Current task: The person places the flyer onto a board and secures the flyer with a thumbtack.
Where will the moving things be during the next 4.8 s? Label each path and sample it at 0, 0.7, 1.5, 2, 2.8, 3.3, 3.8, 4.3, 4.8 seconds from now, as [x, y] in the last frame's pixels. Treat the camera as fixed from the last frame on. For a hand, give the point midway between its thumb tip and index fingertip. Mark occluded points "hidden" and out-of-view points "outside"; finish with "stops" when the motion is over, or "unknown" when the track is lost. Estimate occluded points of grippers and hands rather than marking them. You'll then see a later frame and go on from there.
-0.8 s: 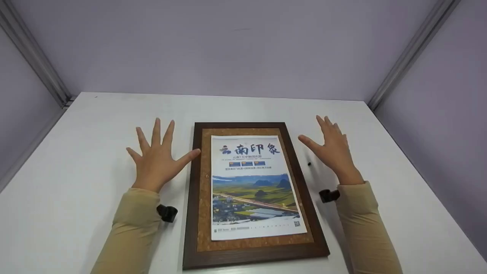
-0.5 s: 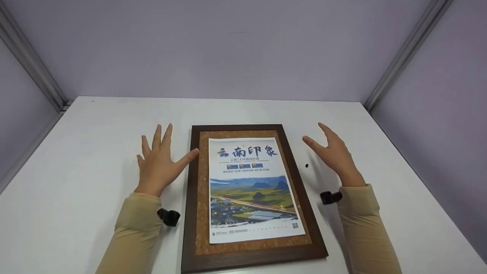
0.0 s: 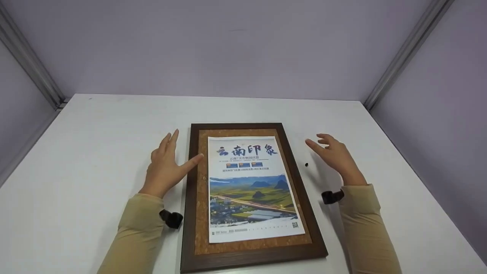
small dark thumbtack: [307, 164] [307, 164] [306, 166] [306, 165] [308, 165] [307, 161] [301, 153] [294, 151] [284, 152]
left hand: [191, 141] [192, 151] [194, 158] stops
right hand: [312, 136] [306, 154] [309, 164] [308, 165] [308, 161] [308, 157] [302, 151] [294, 149] [286, 150]

